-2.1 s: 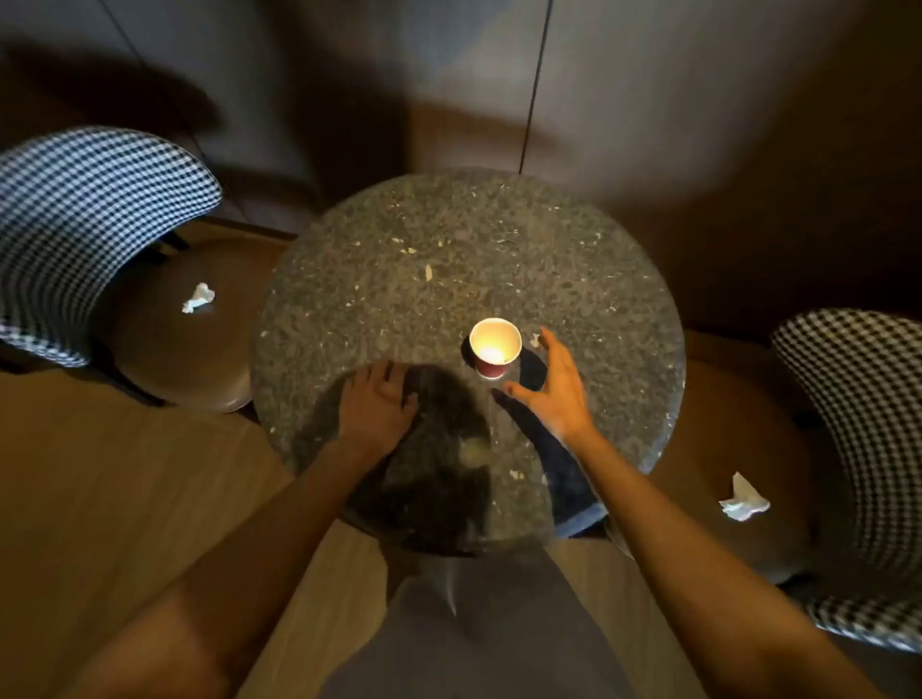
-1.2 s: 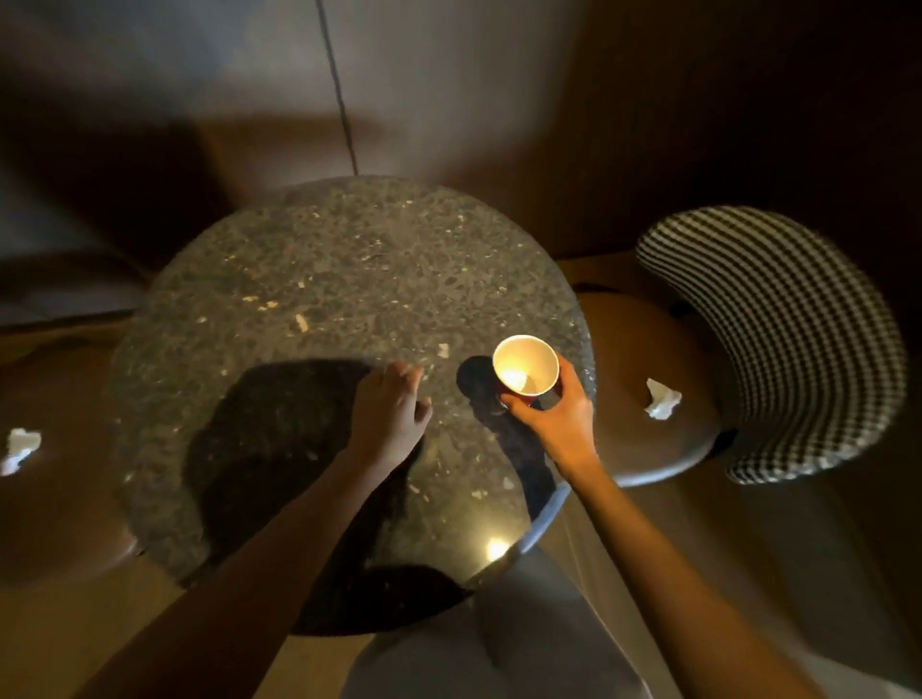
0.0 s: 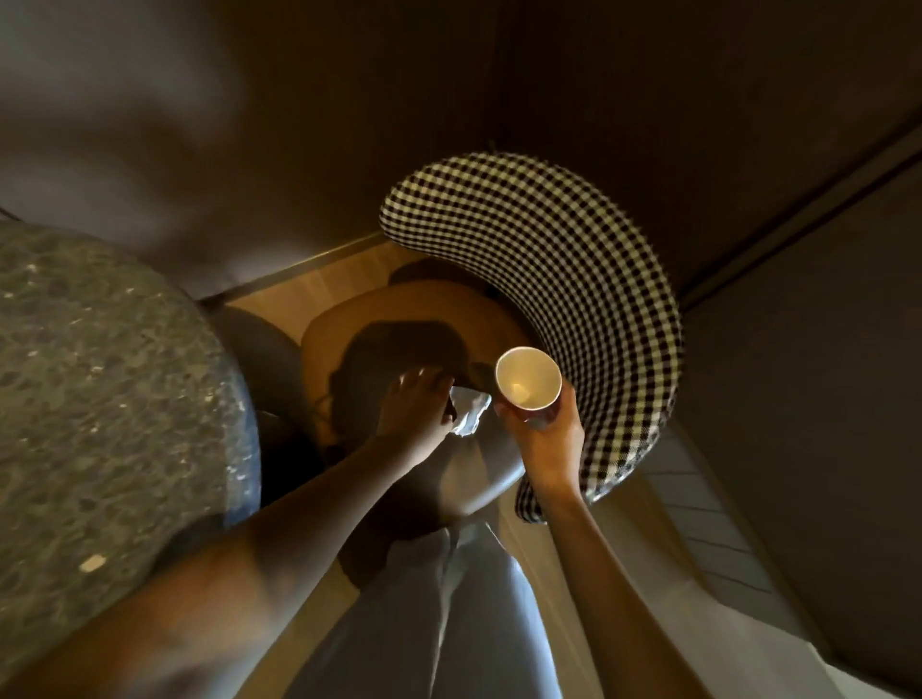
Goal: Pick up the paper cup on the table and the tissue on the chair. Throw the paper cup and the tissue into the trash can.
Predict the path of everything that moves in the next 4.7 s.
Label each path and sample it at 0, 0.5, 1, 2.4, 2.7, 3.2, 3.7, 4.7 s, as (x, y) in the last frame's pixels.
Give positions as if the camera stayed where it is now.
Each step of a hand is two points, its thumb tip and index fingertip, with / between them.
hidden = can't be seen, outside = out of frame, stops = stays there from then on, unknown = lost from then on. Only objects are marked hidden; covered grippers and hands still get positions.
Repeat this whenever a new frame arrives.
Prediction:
red paper cup: (527, 382) (514, 351) (510, 358) (248, 670) outside outside hidden hidden
crumpled white tissue: (468, 409) (468, 409) (472, 402) outside outside outside outside outside
left hand: (447, 410)/(450, 377) (477, 414)/(467, 370) (465, 411)/(467, 389) outside outside outside outside unknown
right hand: (496, 405)/(541, 373) (495, 366)/(527, 347) (487, 372)/(513, 363) outside/(250, 618) outside outside unknown

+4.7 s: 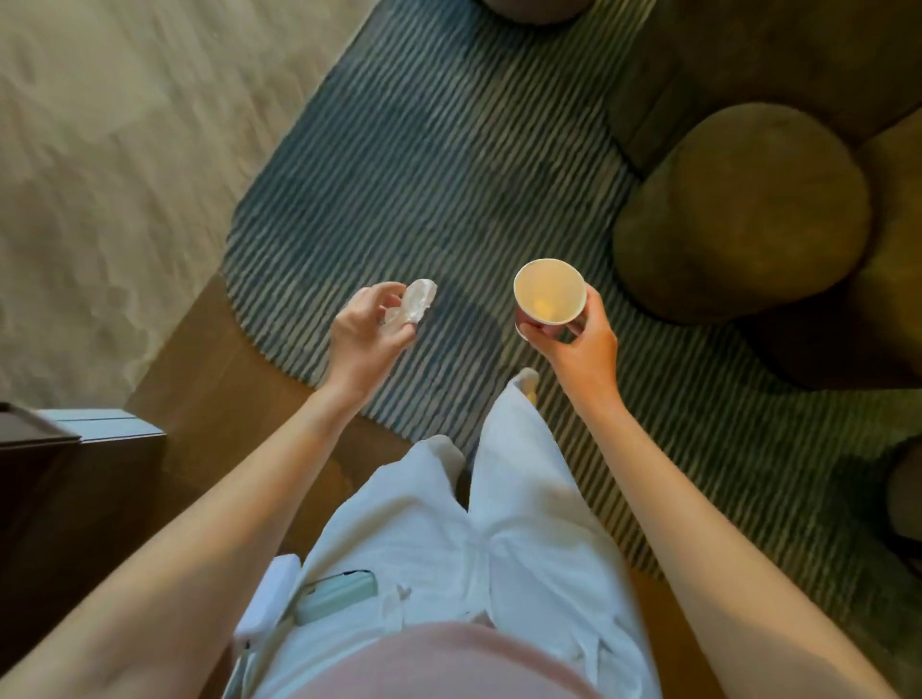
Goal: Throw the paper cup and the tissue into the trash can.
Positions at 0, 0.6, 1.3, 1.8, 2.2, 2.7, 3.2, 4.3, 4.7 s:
red paper cup: (549, 295) (516, 27) outside outside outside outside outside outside outside
crumpled white tissue: (412, 303) (398, 32) outside outside outside outside outside outside outside
left hand: (414, 323)/(402, 294) (404, 80)/(386, 53) outside outside outside outside outside outside outside
right hand: (520, 324)/(559, 284) (502, 50)/(521, 6) outside outside outside outside outside outside outside

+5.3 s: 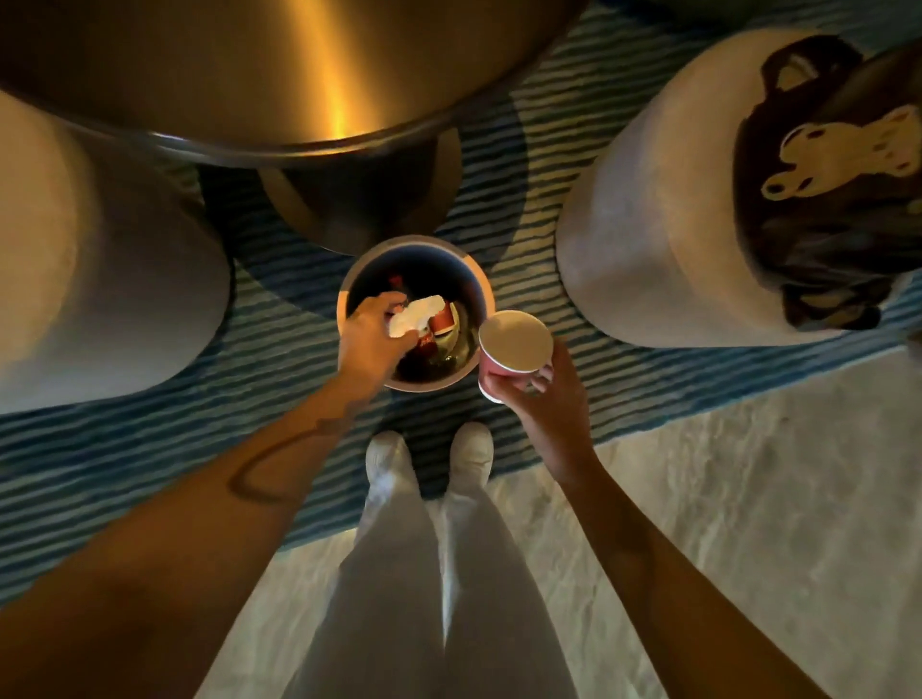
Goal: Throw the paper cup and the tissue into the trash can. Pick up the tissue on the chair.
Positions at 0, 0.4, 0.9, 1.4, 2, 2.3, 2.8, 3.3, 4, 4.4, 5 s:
red paper cup: (513, 350) (446, 312) (410, 362) hidden hidden hidden hidden hidden hidden hidden hidden
crumpled white tissue: (415, 314) (382, 337) (382, 337) hidden hidden hidden hidden hidden hidden hidden hidden
left hand: (420, 335)/(407, 302) (365, 318)/(351, 276) (335, 324)/(318, 278) (568, 542)/(544, 430) outside outside outside outside outside outside outside
right hand: (484, 382)/(527, 339) (426, 343)/(462, 303) (446, 333)/(475, 284) (843, 632)/(863, 552) outside outside outside outside outside outside outside

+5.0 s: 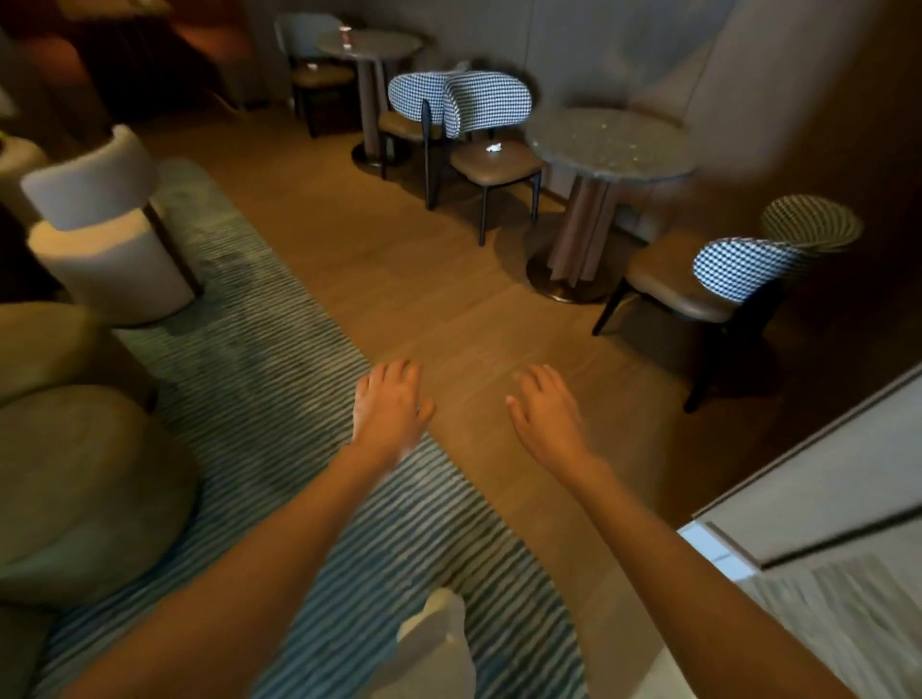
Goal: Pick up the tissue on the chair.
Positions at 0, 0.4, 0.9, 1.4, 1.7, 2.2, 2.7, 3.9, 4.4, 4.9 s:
left hand: (431, 397)/(415, 367) (452, 261)/(438, 244) (467, 190)/(455, 182) (443, 150)/(434, 144) (443, 134)/(436, 130) (444, 104)/(438, 103) (440, 84)/(437, 82) (484, 122)/(486, 122) (480, 132)/(481, 133) (482, 114)/(482, 115)
right hand: (513, 394)/(521, 375) (514, 264)/(518, 252) (517, 182)/(519, 177) (481, 145)/(484, 143) (481, 133)/(485, 134) (477, 99)/(478, 101) (470, 81)/(472, 86) (492, 141)/(499, 139) (488, 153)/(493, 150) (492, 133)/(495, 133)

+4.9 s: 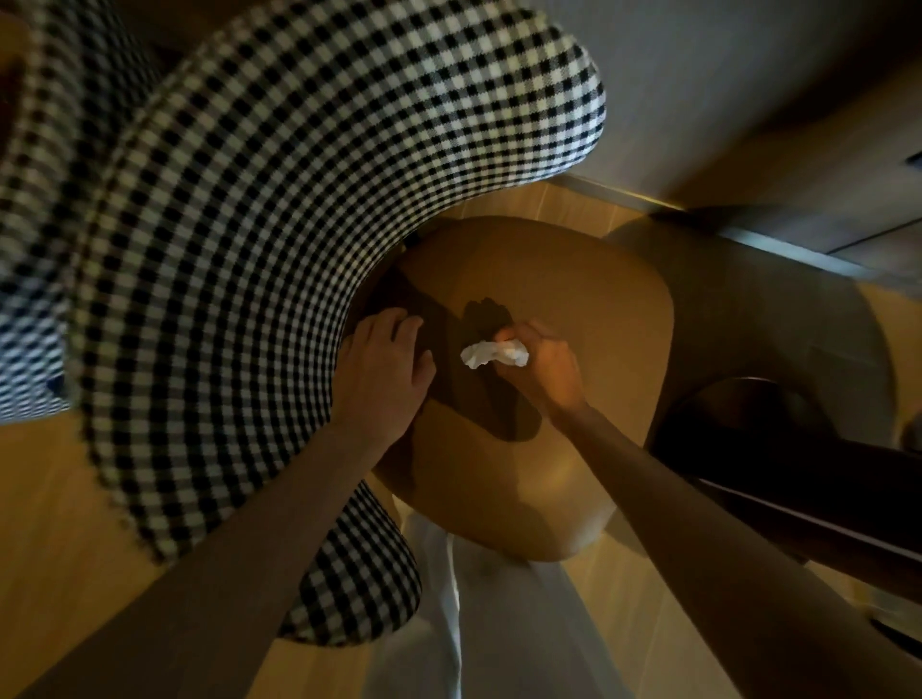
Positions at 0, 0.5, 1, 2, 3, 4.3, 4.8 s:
long crumpled white tissue: (494, 353) (449, 440) outside outside (34, 174) outside outside
small crumpled white tissue: hidden (23, 207) (23, 207) (23, 207) (23, 196) outside outside
left hand: (427, 348)/(412, 314) (239, 519)/(195, 441) outside outside (12, 210)/(2, 168) outside outside
right hand: (494, 360)/(499, 340) (471, 448)/(454, 407) outside outside (28, 176)/(47, 169) outside outside

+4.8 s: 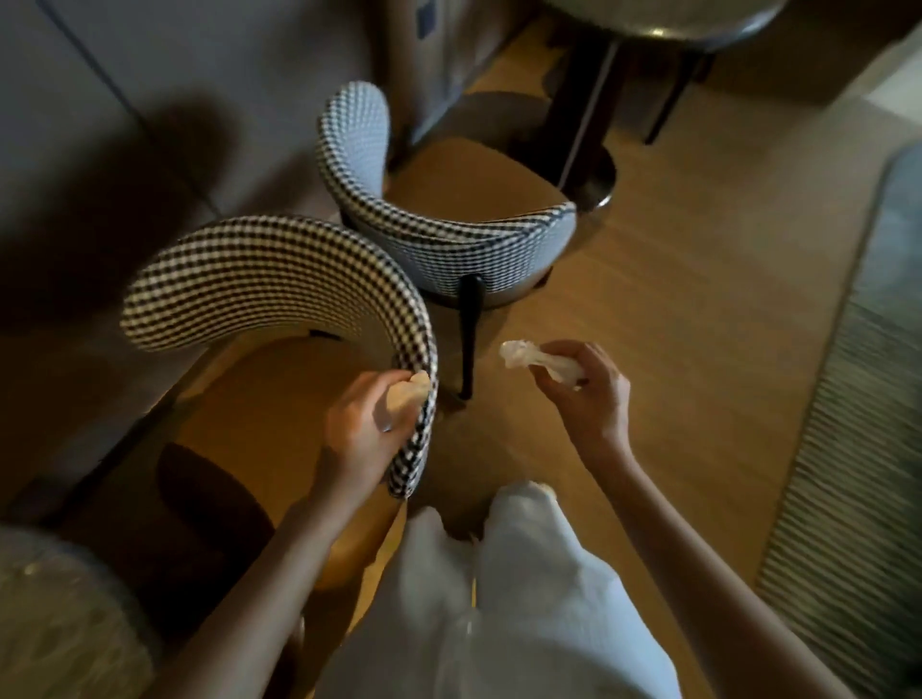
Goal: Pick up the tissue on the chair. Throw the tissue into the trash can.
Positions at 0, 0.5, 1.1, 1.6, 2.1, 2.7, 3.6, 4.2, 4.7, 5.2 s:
long crumpled white tissue: (540, 360) outside outside outside outside outside outside outside outside outside
small crumpled white tissue: (405, 395) (739, 339) (914, 223) outside outside outside outside outside outside outside
left hand: (422, 401)/(411, 379) (741, 362)/(759, 326) (910, 241)/outside outside outside outside outside outside outside outside
right hand: (532, 375)/(544, 350) (910, 435)/outside outside outside outside outside outside outside outside outside

